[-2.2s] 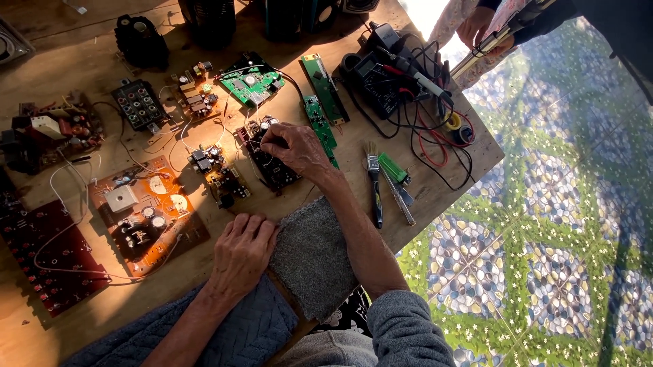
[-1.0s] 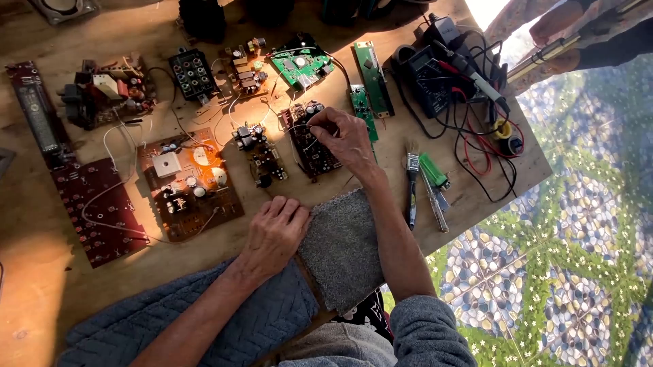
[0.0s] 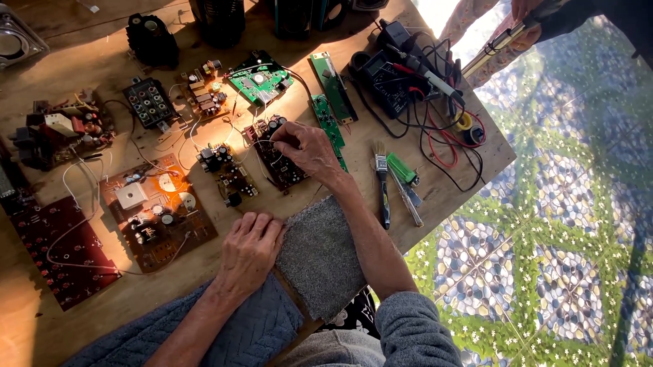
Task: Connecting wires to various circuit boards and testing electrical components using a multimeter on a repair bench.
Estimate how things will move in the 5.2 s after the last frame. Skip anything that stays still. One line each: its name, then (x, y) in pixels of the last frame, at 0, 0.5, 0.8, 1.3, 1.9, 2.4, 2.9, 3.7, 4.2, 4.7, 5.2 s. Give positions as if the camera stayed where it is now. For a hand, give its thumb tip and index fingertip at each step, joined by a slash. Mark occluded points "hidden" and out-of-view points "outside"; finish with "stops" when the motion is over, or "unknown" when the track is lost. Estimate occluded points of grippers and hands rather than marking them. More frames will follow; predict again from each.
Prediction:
right hand: (273, 144)/(273, 140) (274, 143)/(272, 138) (274, 142)/(272, 136) (269, 141)/(271, 136) (254, 160)/(275, 123) (266, 164)/(270, 110) (267, 163)/(274, 114) (266, 156)/(274, 118) (270, 152)/(283, 114) stops

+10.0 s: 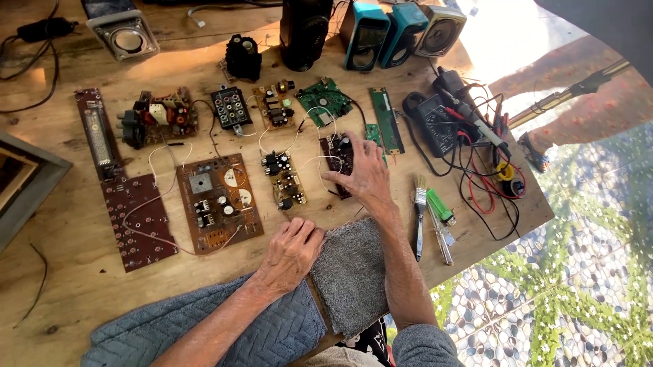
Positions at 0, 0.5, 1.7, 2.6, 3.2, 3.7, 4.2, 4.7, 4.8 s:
left hand: (320, 237)/(317, 239) (320, 237)/(316, 239) (323, 238)/(318, 236) (323, 238)/(317, 237) (323, 236)/(319, 236) (323, 237)/(320, 236) (327, 238)/(322, 236) (330, 238)/(327, 228) (329, 238)/(327, 230)
right hand: (321, 175)/(348, 133) (377, 134)/(377, 130) (374, 161)/(388, 146) (381, 157)/(387, 146) (378, 157)/(384, 147) (407, 153)/(398, 148) (397, 157)/(393, 147) stops

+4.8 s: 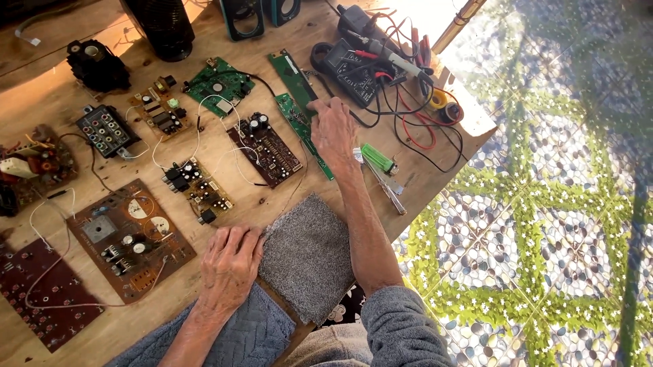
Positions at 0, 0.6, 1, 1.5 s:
right hand: (319, 117)/(310, 108) (316, 114)/(309, 108) (315, 114)/(311, 106) (392, 67)/(390, 59)

